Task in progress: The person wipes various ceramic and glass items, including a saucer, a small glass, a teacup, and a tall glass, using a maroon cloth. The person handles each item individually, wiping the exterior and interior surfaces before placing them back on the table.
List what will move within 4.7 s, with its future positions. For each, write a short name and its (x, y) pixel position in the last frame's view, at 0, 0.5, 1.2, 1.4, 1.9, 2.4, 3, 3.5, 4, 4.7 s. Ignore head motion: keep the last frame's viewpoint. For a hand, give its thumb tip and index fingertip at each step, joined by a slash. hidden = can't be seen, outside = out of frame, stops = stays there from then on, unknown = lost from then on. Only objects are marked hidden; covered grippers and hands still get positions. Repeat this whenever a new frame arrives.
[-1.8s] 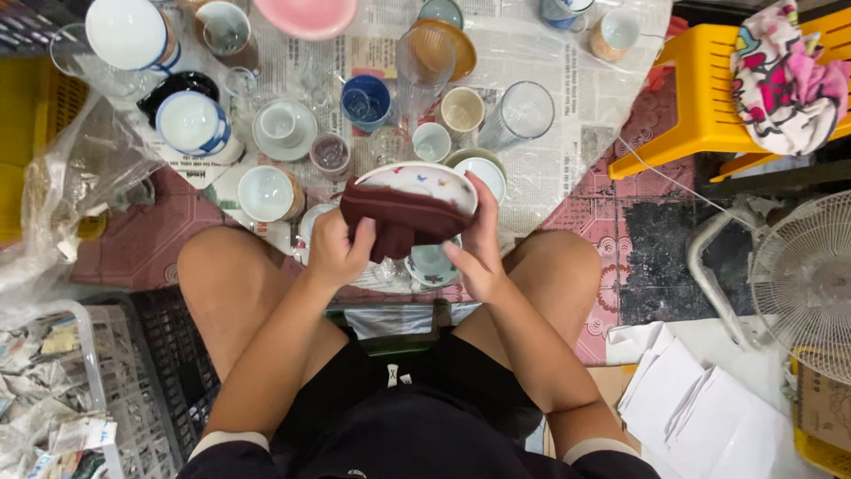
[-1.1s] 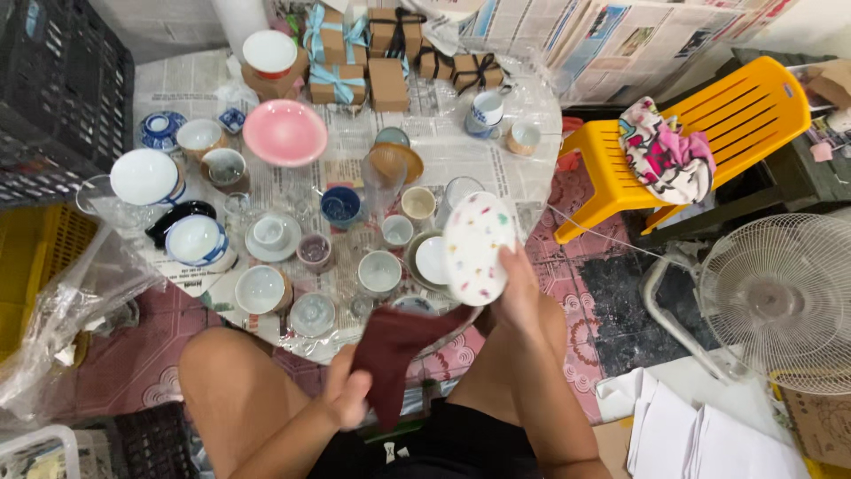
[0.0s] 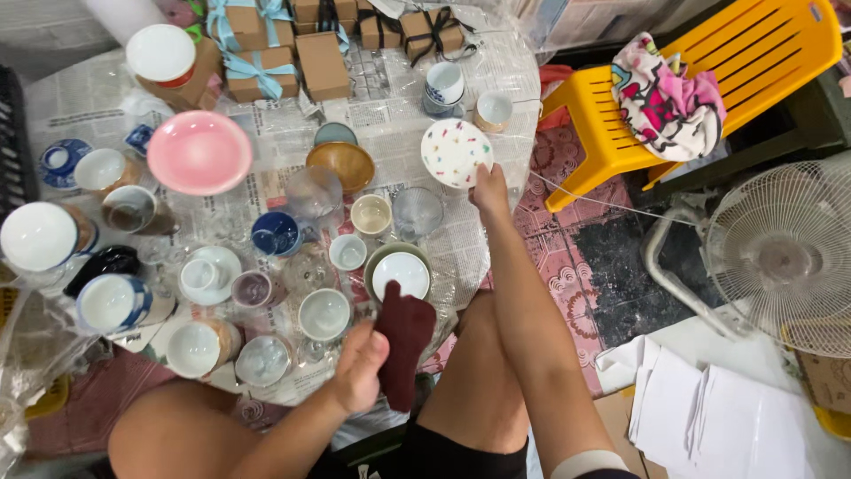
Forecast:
white saucer with colorful pattern: (456, 153) (458, 168) (436, 166) stops
maroon cloth: (403, 339) (401, 335) (432, 437) outside (384, 432) (425, 341) (423, 343) (302, 434) (328, 430) (325, 406)
small clear shot glass: (314, 355) (314, 355) (314, 355) (314, 355) (314, 355) (300, 357) (302, 396) hidden hidden hidden
left hand: (376, 337)/(414, 329) (379, 333)/(407, 345) outside outside (295, 458)/(299, 452) (311, 384)/(291, 359) (287, 393)/(280, 392) (328, 437)/(327, 411) (310, 460)/(303, 410) (319, 421)/(289, 390)
right hand: (482, 163)/(478, 164) (484, 167)/(488, 171) (475, 186)/(464, 176) (460, 434)/(395, 375) (442, 389)/(402, 371) (483, 343)/(436, 313) (487, 347)/(437, 312) (372, 449)/(345, 467) (357, 427)/(354, 387) (345, 429)/(353, 389)

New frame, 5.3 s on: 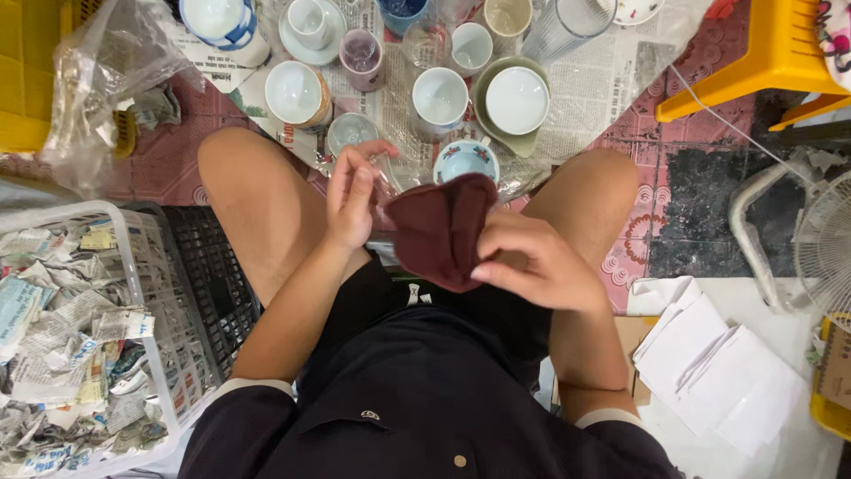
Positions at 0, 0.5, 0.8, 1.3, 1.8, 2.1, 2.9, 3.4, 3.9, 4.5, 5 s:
maroon cloth: (443, 229) (485, 216) (483, 211) (398, 227) (446, 249) (457, 215) (463, 216) (474, 205) (472, 209) (479, 196) (471, 199)
small clear shot glass: (382, 186) (368, 189) (380, 201) (385, 195) (416, 218) (424, 206) (440, 206) (432, 203) (437, 207) (439, 200) (441, 201)
left hand: (365, 169)/(374, 174) (329, 168)/(353, 182) (347, 181)/(367, 194) (403, 197)/(389, 195) (431, 235)/(424, 200) (436, 216)/(423, 191) (431, 202)/(426, 218) (437, 218)/(433, 208) (423, 196)/(427, 221) (438, 220)/(438, 189) (439, 201)/(436, 215)
right hand: (484, 274)/(492, 265) (553, 208)/(545, 209) (523, 207)/(503, 175) (414, 239)/(423, 189) (446, 238)/(443, 222) (472, 205)/(472, 195) (472, 216)/(484, 198) (493, 194)/(492, 180) (487, 205)/(490, 190) (499, 187)/(498, 172) (491, 196)/(491, 178)

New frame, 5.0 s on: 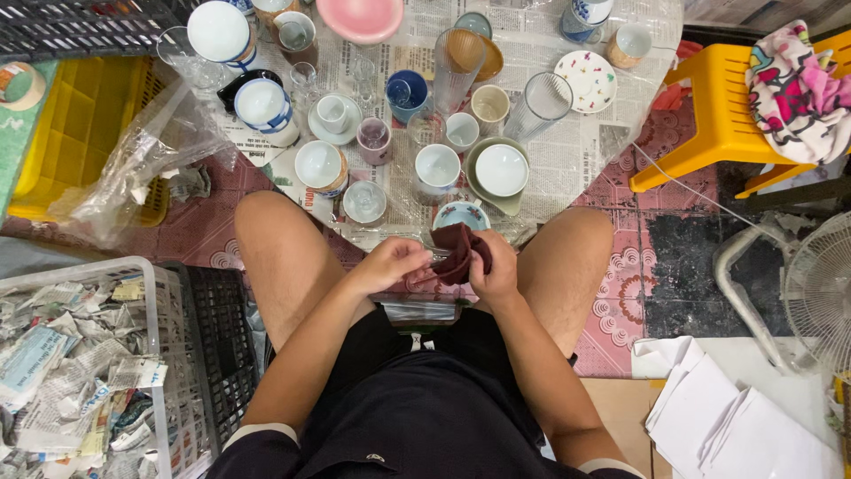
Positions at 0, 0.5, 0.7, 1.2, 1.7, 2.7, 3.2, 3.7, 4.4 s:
maroon cloth: (457, 253) (458, 252) (454, 256) (456, 253) (460, 247) (442, 252) (441, 258) (460, 263) (448, 261)
small clear shot glass: (432, 257) (428, 265) (429, 258) (426, 260) (430, 248) (410, 245) (422, 255) stops
left hand: (429, 256)/(428, 269) (411, 236)/(418, 272) (422, 247)/(415, 275) (429, 273)/(413, 258) (431, 267)/(429, 231) (422, 259)/(414, 229) (424, 252)/(407, 263) (423, 274)/(421, 238) (409, 249)/(400, 270)
right hand: (475, 250)/(473, 235) (474, 253)/(472, 237) (466, 256)/(467, 241) (473, 244)/(470, 230) (474, 232)/(470, 227) (443, 262)/(458, 241) (453, 261)/(464, 243) (472, 238)/(460, 234) (455, 267)/(456, 245)

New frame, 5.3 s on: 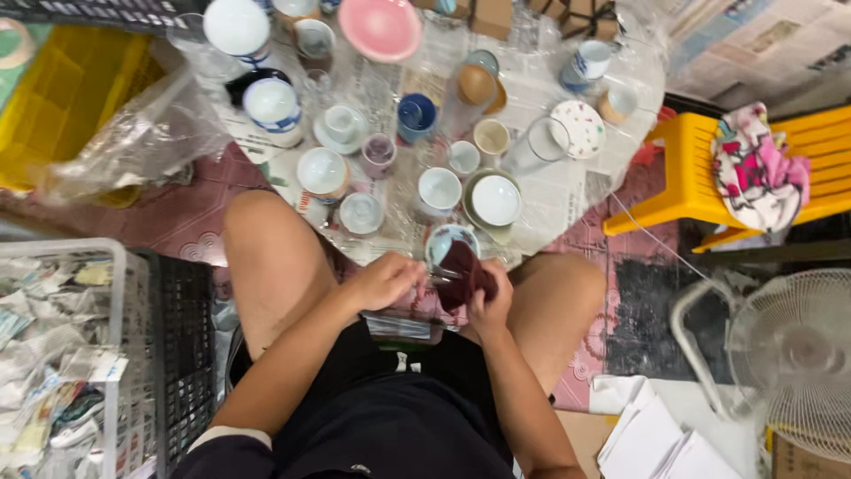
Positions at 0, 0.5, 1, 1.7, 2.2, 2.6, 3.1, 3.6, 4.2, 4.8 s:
maroon cloth: (463, 275) (439, 283) (453, 288) (455, 295) (458, 287) (415, 329) (429, 286) (441, 300) (446, 296) (460, 291)
small clear shot glass: (436, 275) (416, 286) (411, 284) (424, 292) (420, 290) (414, 293) (407, 285) (413, 292) (415, 281) (421, 280)
left hand: (424, 268)/(418, 290) (405, 270)/(395, 295) (417, 305)/(408, 282) (415, 286)/(408, 297) (426, 311)/(425, 276) (423, 314)/(430, 283) (424, 294)/(414, 279) (429, 310)/(428, 283) (422, 288)/(407, 286) (425, 305)/(423, 272)
right hand: (481, 286)/(480, 265) (452, 293)/(455, 272) (474, 292)/(471, 268) (470, 301)/(467, 278) (471, 276)/(466, 262) (432, 318)/(421, 289) (427, 306)/(428, 275) (432, 312)/(436, 275) (451, 284)/(452, 269) (468, 277)/(461, 262)

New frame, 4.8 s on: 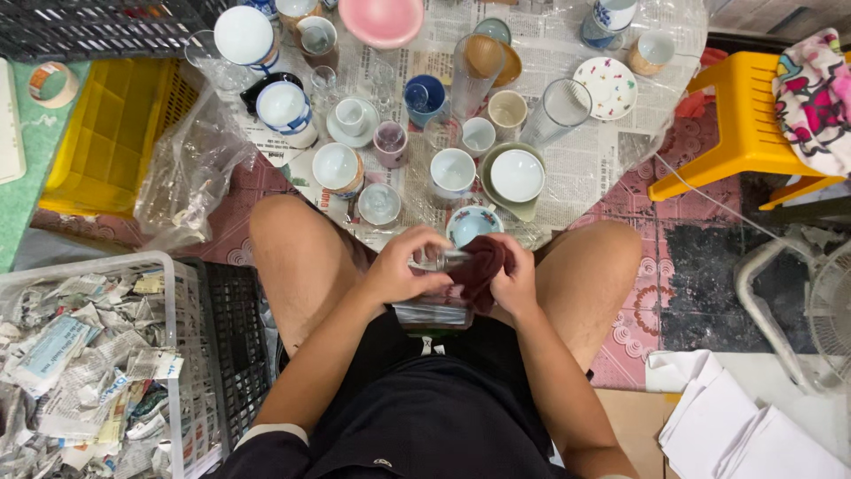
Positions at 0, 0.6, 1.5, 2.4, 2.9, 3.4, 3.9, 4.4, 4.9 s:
maroon cloth: (480, 269) (467, 265) (471, 256) (489, 261) (477, 267) (475, 261) (459, 264) (448, 280) (440, 272)
small clear shot glass: (439, 259) (436, 260) (449, 259) (460, 256) (449, 275) (445, 271) (436, 258) (421, 263) (417, 256)
left hand: (444, 284)/(440, 252) (437, 265)/(431, 271) (416, 236)/(440, 252) (378, 238)/(409, 203) (493, 378)/(492, 395) (433, 280)/(436, 271) (430, 261)/(433, 264) (430, 280)/(438, 252) (434, 273)/(431, 244)
right hand: (487, 254)/(479, 239) (480, 259)/(478, 244) (485, 256)/(486, 243) (505, 245)/(500, 235) (490, 261)/(490, 251) (491, 261)/(492, 250) (470, 262)/(473, 245) (456, 261)/(445, 250) (439, 283)/(437, 248)

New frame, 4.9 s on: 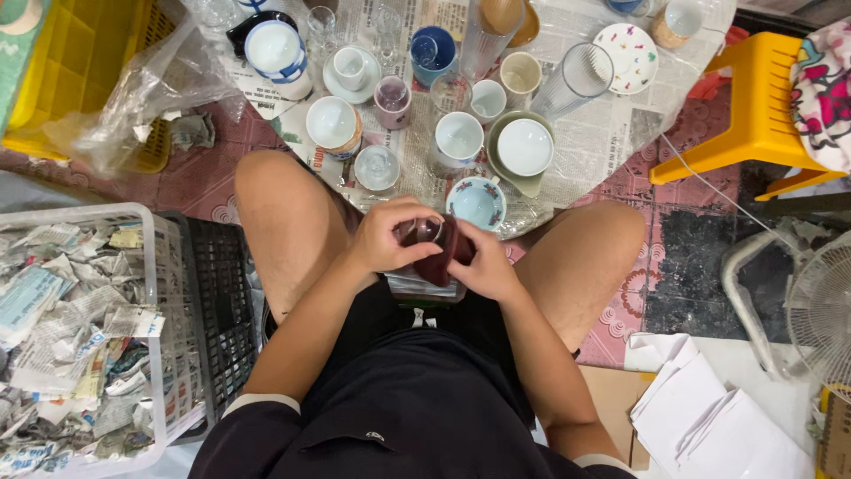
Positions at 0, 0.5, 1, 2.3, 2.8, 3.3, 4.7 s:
maroon cloth: (443, 249) (463, 240) (482, 244) (477, 243) (475, 241) (476, 239) (455, 250)
small clear shot glass: (422, 232) (439, 233) (447, 233) (440, 241) (444, 244) (450, 238) (435, 226)
left hand: (438, 250)/(437, 219) (440, 229)/(434, 238) (445, 255)/(450, 218) (446, 254)/(442, 245) (438, 224)/(443, 245) (442, 236)/(450, 235) (430, 221)/(435, 214)
right hand: (441, 260)/(441, 224) (471, 230)/(481, 213) (497, 218)/(488, 216) (487, 234)/(484, 222) (480, 237)/(483, 223) (480, 233)/(484, 220) (462, 239)/(467, 215)

